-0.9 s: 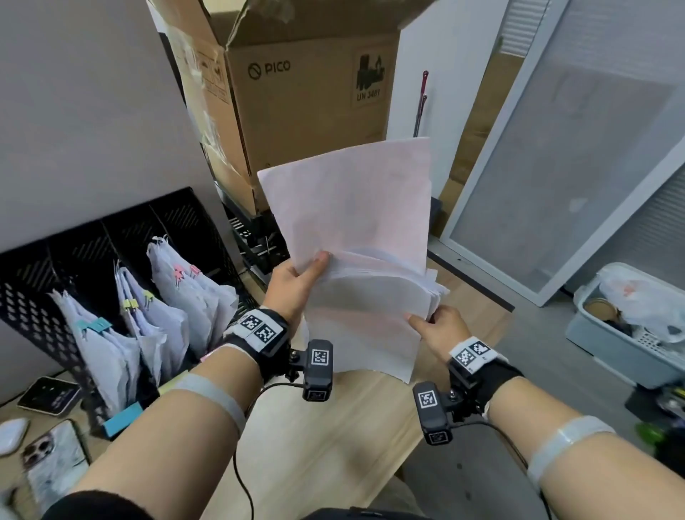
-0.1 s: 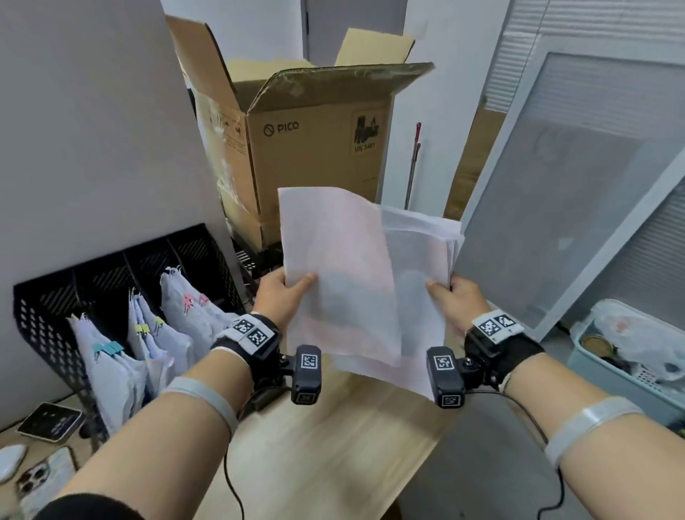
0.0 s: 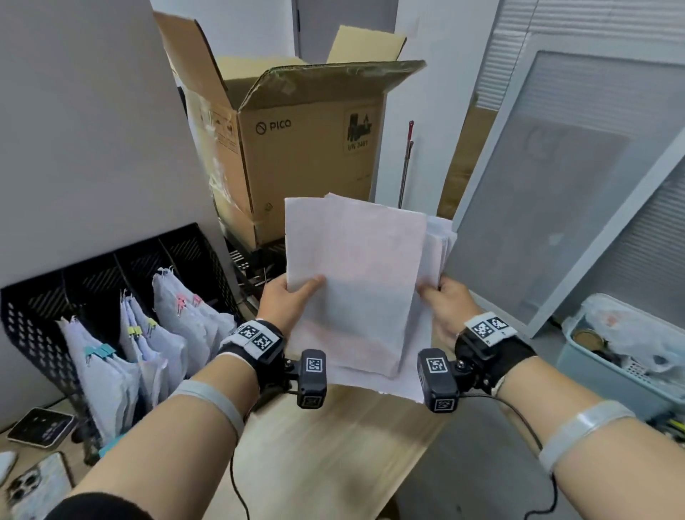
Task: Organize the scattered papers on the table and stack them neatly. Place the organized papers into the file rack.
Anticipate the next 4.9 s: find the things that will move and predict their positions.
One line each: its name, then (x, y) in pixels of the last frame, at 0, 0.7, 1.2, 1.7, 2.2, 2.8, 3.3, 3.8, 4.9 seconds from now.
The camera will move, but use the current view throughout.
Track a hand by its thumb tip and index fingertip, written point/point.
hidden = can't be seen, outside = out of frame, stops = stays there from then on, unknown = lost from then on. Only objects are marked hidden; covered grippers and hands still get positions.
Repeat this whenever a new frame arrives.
stack of loose white papers: (364, 292) (356, 325) (355, 314) (362, 316) (366, 322) (309, 287) (256, 283) (205, 279) (217, 287)
paper bundle with pink clips: (190, 316) (190, 316) (190, 316) (190, 316) (190, 316) (190, 316) (169, 316) (166, 316) (166, 322)
left hand: (320, 277)/(316, 277) (330, 315)/(323, 308) (334, 311)/(324, 304) (350, 314)/(322, 298) (344, 320)/(338, 316) (282, 273)/(265, 272) (212, 333)/(205, 320) (181, 327)/(189, 318) (190, 327)/(194, 320)
right hand: (412, 283)/(411, 287) (397, 345)/(390, 329) (390, 319)/(388, 310) (397, 323)/(393, 310) (394, 338)/(394, 335) (336, 294)/(343, 305) (293, 286)/(281, 288) (239, 294)/(222, 279) (226, 300)/(238, 296)

